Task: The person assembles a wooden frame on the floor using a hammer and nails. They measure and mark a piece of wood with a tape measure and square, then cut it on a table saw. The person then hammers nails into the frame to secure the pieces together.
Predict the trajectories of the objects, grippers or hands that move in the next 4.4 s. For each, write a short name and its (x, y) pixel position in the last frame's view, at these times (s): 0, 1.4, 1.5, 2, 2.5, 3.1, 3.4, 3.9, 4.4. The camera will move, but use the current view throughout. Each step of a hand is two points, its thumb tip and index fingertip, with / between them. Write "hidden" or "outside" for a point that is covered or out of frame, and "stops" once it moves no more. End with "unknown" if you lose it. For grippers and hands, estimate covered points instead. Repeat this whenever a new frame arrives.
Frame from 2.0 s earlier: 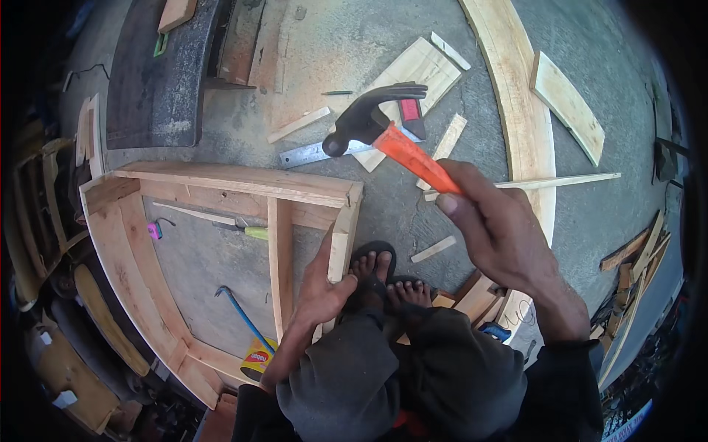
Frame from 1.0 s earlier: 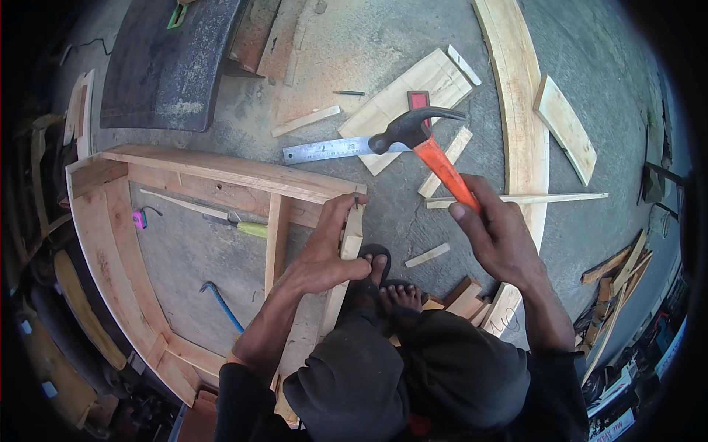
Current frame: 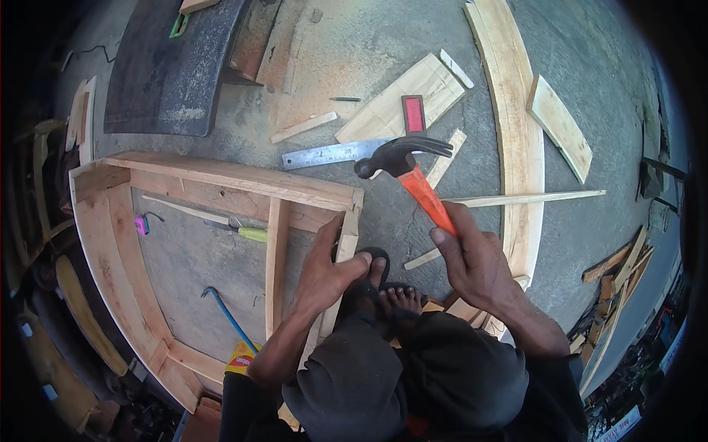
claw hammer with orange handle: (420, 190) (573, 195) (405, 222) (388, 196) (525, 207) (464, 182) (417, 203) (434, 191) (466, 177)
pale wide wooden plank with pencil marks: (344, 254) (354, 251) stops
left hand: (362, 262)/(342, 214) (373, 260)/(344, 218) (373, 260)/(341, 221) (367, 259)/(340, 225) (372, 261)/(338, 227) (362, 255)/(336, 221) (367, 255)/(339, 221) (367, 261)/(339, 228) (368, 262)/(338, 230)
right hand: (436, 235)/(439, 208) (495, 222)/(495, 185) (432, 253)/(432, 231) (424, 236)/(426, 210) (472, 256)/(477, 219) (462, 235)/(472, 211) (441, 230)/(443, 206) (453, 239)/(459, 213) (480, 223)/(484, 208)

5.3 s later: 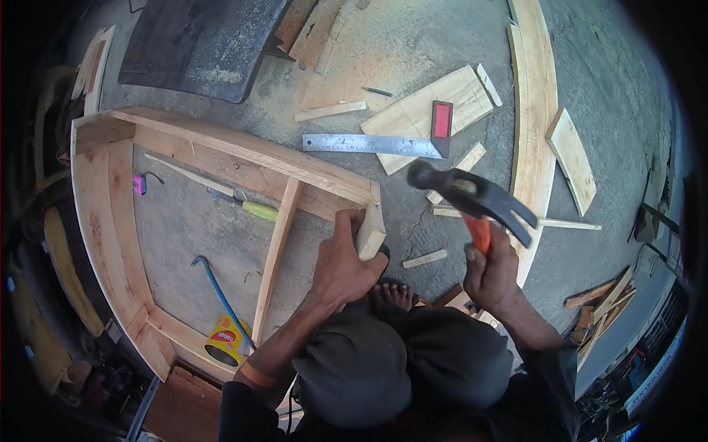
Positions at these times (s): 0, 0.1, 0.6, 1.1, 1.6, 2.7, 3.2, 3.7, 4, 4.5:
claw hammer with orange handle: (476, 223) (427, 215) (556, 252) (501, 185) (423, 218) (581, 226) (446, 190) (408, 213) (406, 209) (418, 185)
pale wide wooden plank with pencil marks: (370, 238) (366, 238) (369, 238) (359, 240) (365, 238) (362, 242) (360, 244) (359, 243) (357, 241) (350, 248)
left hand: (380, 255)/(357, 218) (375, 253)/(352, 217) (380, 255)/(357, 218) (374, 250)/(349, 214) (383, 254)/(357, 224) (383, 253)/(354, 229) (376, 254)/(349, 230) (375, 251)/(350, 227) (373, 245)/(350, 222) (364, 244)/(344, 216)
right hand: (463, 247)/(474, 224) (448, 249)/(453, 237) (458, 257)/(465, 236) (485, 234)/(493, 202) (441, 247)/(448, 234) (489, 230)/(483, 221) (464, 220)/(465, 214) (434, 237)/(441, 231) (439, 213)/(446, 218) (433, 213)/(428, 224)

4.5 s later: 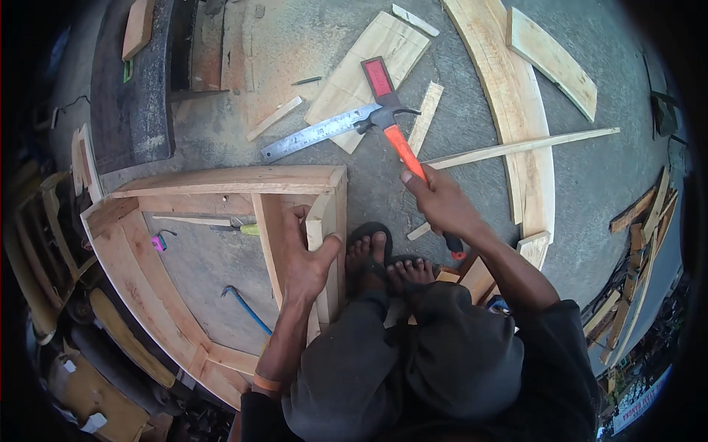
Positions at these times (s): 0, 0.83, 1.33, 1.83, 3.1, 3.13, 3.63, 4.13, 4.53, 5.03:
claw hammer with orange handle: (403, 149) (386, 71) (429, 179) (462, 218) (460, 211) stops
pale wide wooden plank with pencil marks: (325, 238) (317, 243) (311, 257) (330, 270) (344, 348) (344, 347) (347, 325) (341, 330) (341, 330) (344, 313)
left hand: (335, 229)/(313, 208) (329, 281)/(318, 262) (333, 324)/(313, 296) (336, 353)/(325, 322) (358, 372)/(341, 348) stops
right hand: (405, 174)/(413, 187) (385, 104)/(404, 134) (429, 201)/(429, 211) (446, 217)/(448, 196) (355, 329)/(333, 326) (355, 329)/(334, 325) (363, 328)/(345, 320) (360, 327)/(342, 320) (360, 327)/(341, 321) (353, 326)/(346, 320)

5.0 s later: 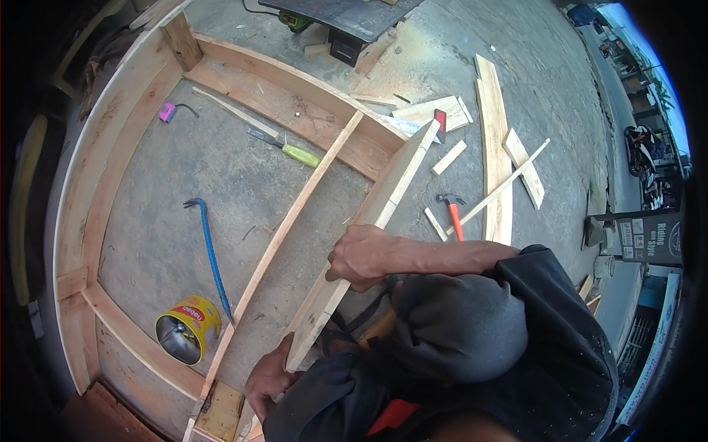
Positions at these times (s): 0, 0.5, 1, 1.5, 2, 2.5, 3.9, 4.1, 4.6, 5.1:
pale wide wooden plank with pencil marks: (341, 271) (341, 269) (333, 282) (338, 283) (341, 266) (340, 264) (344, 238) (342, 249) (309, 325) (301, 334)
left hand: (307, 377)/(294, 333) (281, 379)/(292, 373) (304, 381)/(296, 334) (307, 378)/(300, 331) (299, 377)/(295, 350) (302, 383)/(290, 334) (302, 359)/(282, 322) (306, 364)/(285, 327) (315, 364)/(287, 333) (297, 368)/(268, 340)
right hand: (358, 276)/(346, 273) (354, 279)/(344, 274) (360, 276)/(342, 274) (365, 274)/(349, 272) (350, 279)/(341, 277) (351, 279)/(341, 276) (344, 283)/(333, 279) (344, 281)/(335, 277) (359, 272)/(326, 266) (364, 269)/(334, 255)

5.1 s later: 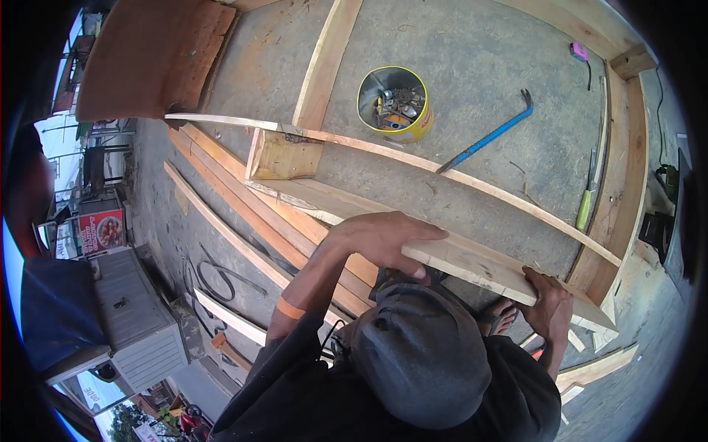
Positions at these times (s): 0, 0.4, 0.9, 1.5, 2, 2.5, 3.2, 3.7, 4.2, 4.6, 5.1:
claw hammer with orange handle: (538, 354) (538, 354) (538, 354) (538, 354) (538, 354) (538, 354) (538, 354) (564, 363) (591, 370) (644, 337) (343, 113)
pale wide wooden plank with pencil marks: (448, 252) (395, 235) (393, 230) (395, 223) (424, 232) (224, 184) stops
small metal nails: hidden hidden hidden hidden hidden hidden hidden (309, 104) (261, 82) (257, 126) (268, 130)
left hand: (416, 260)/(436, 218) (270, 152)/(248, 150) (275, 150)/(257, 152) (274, 152)/(255, 156) (343, 115)/(335, 101) (404, 95)/(400, 98) (379, 68)/(374, 70) (302, 92)/(306, 90) (255, 76)/(261, 70) (252, 126)/(253, 117) (267, 142)/(261, 139)
right hand: (518, 299)/(528, 269) (518, 298)/(526, 270) (519, 299)/(525, 271) (517, 299)/(525, 275) (522, 302)/(526, 279) (540, 330)/(563, 312) (493, 370)/(494, 371) (544, 325)/(541, 322) (576, 358)/(575, 351) (613, 365)/(623, 352) (402, 157)/(405, 135)

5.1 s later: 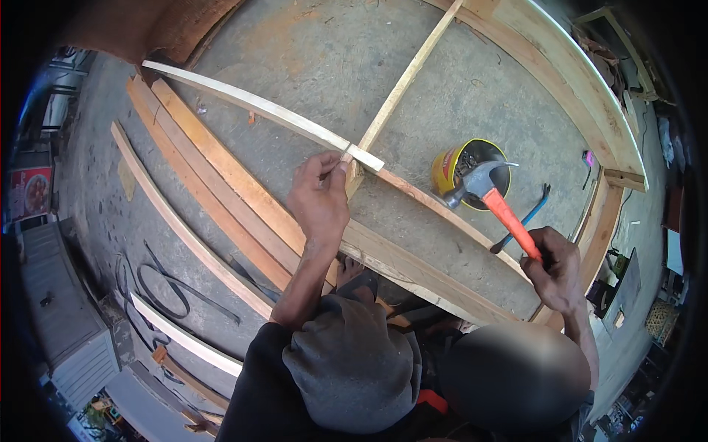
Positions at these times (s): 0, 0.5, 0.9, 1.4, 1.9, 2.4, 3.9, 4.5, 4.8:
claw hammer with orange handle: (507, 217) (422, 170) (394, 172) (404, 174) (418, 160) (437, 185) (459, 156) (447, 163) (446, 165)
small metal nails: (345, 152) (348, 158) (349, 164) (347, 161) (347, 153) (346, 163) (360, 153) (364, 162) (368, 162)
left hand: (340, 169)/(331, 160) (338, 167)/(334, 166) (340, 168)/(337, 170) (341, 168)/(336, 170) (340, 169)/(336, 170) (338, 172)/(334, 169) (366, 149)/(360, 149) (370, 158)/(365, 154) (373, 158)/(367, 154)
right hand: (528, 268)/(529, 247) (453, 212)/(454, 189) (438, 205)/(424, 172) (443, 206)/(421, 174) (443, 192)/(429, 157) (448, 220)/(445, 198) (446, 192)/(446, 191) (431, 200)/(432, 200) (427, 202)/(426, 198)

